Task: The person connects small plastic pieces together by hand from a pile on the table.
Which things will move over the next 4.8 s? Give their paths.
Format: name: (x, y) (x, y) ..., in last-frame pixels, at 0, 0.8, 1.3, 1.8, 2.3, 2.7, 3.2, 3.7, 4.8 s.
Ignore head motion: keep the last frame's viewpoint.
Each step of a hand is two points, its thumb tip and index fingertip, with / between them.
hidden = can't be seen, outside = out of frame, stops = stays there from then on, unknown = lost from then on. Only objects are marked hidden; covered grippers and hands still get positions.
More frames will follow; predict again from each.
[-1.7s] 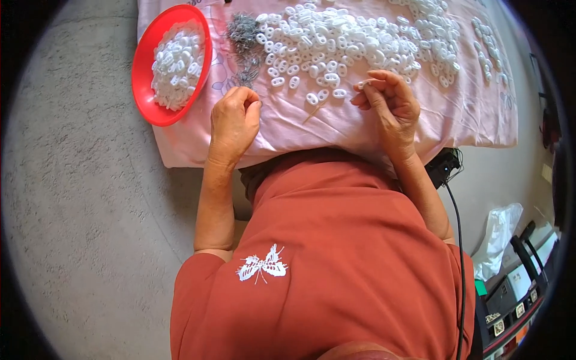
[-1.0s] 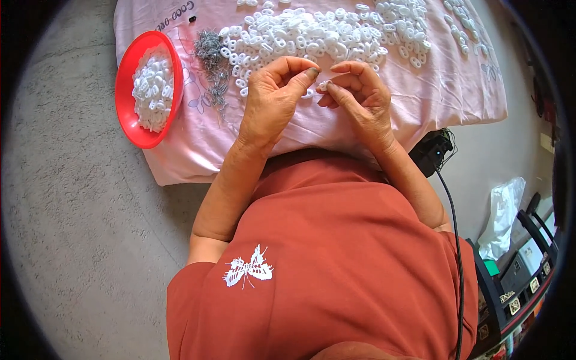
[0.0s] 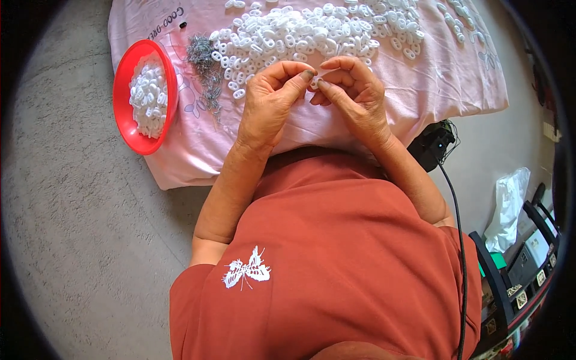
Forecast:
white oval plastic shell: (299, 92) (299, 92) (299, 92) (300, 92) (296, 84) (293, 83) hidden hidden (313, 86)
left hand: (307, 75)/(312, 71) (311, 80)/(312, 79) (289, 75)/(292, 70) (294, 100)/(295, 92) (291, 89)/(291, 84) (285, 82)/(293, 73) (306, 97)/(302, 91) (302, 100)/(298, 94) (310, 89)/(312, 81)

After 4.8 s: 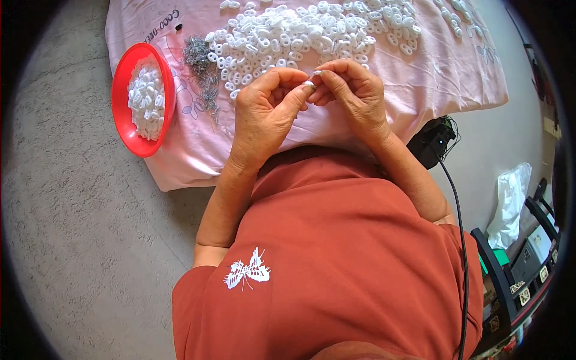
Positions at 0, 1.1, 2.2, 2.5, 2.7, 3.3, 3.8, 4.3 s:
white oval plastic shell: (309, 85) (302, 67) (302, 67) (302, 66) (302, 67) stops
left hand: (306, 88)/(308, 80) (293, 69)/(297, 61) (296, 69)/(298, 60) (297, 70)/(298, 60) (295, 70)/(299, 60) (293, 69)/(299, 61) (295, 70)/(299, 61) (299, 71)/(301, 63)

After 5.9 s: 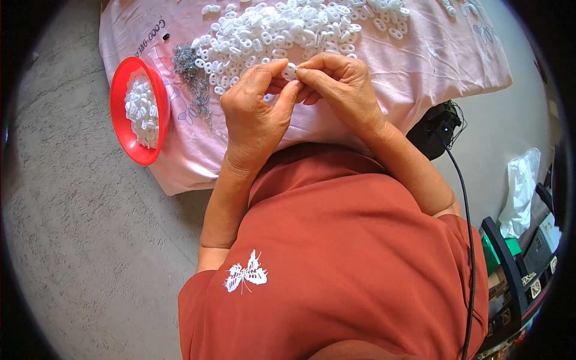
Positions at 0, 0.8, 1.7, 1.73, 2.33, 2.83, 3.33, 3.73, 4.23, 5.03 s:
white oval plastic shell: (289, 72) (292, 75) (288, 76) (289, 75) (280, 69) (291, 66) (278, 68) (290, 68) (286, 69) (301, 66)
left hand: (294, 83)/(286, 63) (294, 86)/(290, 66) (286, 87)/(291, 65) (285, 87)/(289, 65) (265, 87)/(270, 62) unknown
right hand: (302, 69)/(297, 78) (304, 74)/(297, 68) (302, 77)/(296, 74) (300, 78)/(295, 74) (294, 76)/(293, 75) (293, 74)/(293, 75) (293, 75)/(293, 76) (292, 77)/(293, 76) (292, 77)/(295, 79) (324, 62)/(312, 60)

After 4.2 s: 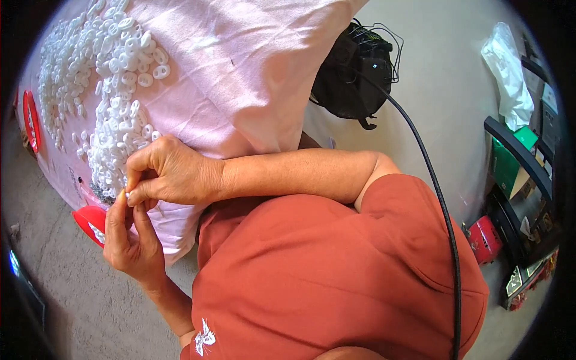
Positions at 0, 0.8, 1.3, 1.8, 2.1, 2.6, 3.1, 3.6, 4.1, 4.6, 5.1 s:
white oval plastic shell: (128, 194) (136, 178) (98, 243) hidden hidden hidden hidden hidden hidden hidden hidden
small white plastic insert: hidden hidden hidden hidden hidden hidden hidden hidden (141, 169) (148, 177) (149, 178)
left hand: (134, 205)/(122, 190) (142, 187)/(130, 178) (103, 243)/(99, 242) (142, 206)/(138, 202) (158, 200)/(152, 197) (157, 192)/(154, 190) (139, 163)/(137, 159) (144, 151)/(141, 148) (140, 178)/(144, 172) (145, 186)/(144, 182) (149, 185)/(148, 180)
right hand: (132, 201)/(137, 197) (142, 164)/(138, 164) (147, 149)/(140, 150) (148, 163)/(142, 161) (157, 191)/(152, 188) (163, 187)/(153, 183) (163, 198)/(148, 205) (152, 173)/(145, 166) (152, 174)/(149, 170) (157, 173)/(157, 170) (155, 178)/(151, 176)

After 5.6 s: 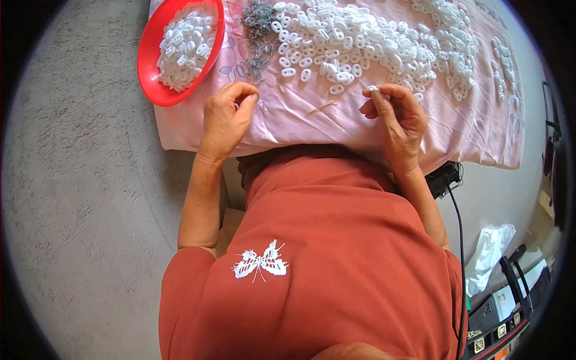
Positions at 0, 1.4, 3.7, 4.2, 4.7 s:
small white plastic insert: (373, 89) (359, 91) stops
left hand: (254, 96)/(253, 92) (350, 78)/(354, 78) (351, 84)/(355, 85) stops
right hand: (376, 97)/(374, 89) (362, 96)/(364, 86) stops

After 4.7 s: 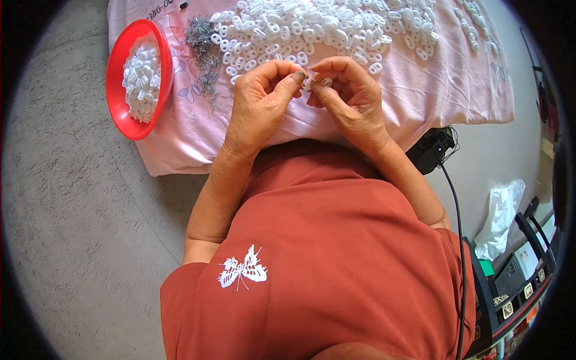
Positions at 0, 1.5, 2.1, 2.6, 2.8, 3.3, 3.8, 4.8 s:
white oval plastic shell: hidden hidden hidden hidden hidden (275, 84) (280, 81) (299, 72)
left hand: (300, 75)/(304, 76) (324, 84)/(317, 78) (275, 48)/(274, 52) (260, 65)/(266, 58) (254, 71)/(254, 64) (264, 84)/(262, 80) (276, 85)/(272, 79) (289, 71)/(295, 66)
right hand: (315, 86)/(314, 72) (316, 89)/(319, 59) (311, 94)/(314, 55) (315, 90)/(312, 58) (316, 88)/(314, 58) (317, 89)/(315, 59) (317, 89)/(313, 77) (317, 88)/(314, 82)

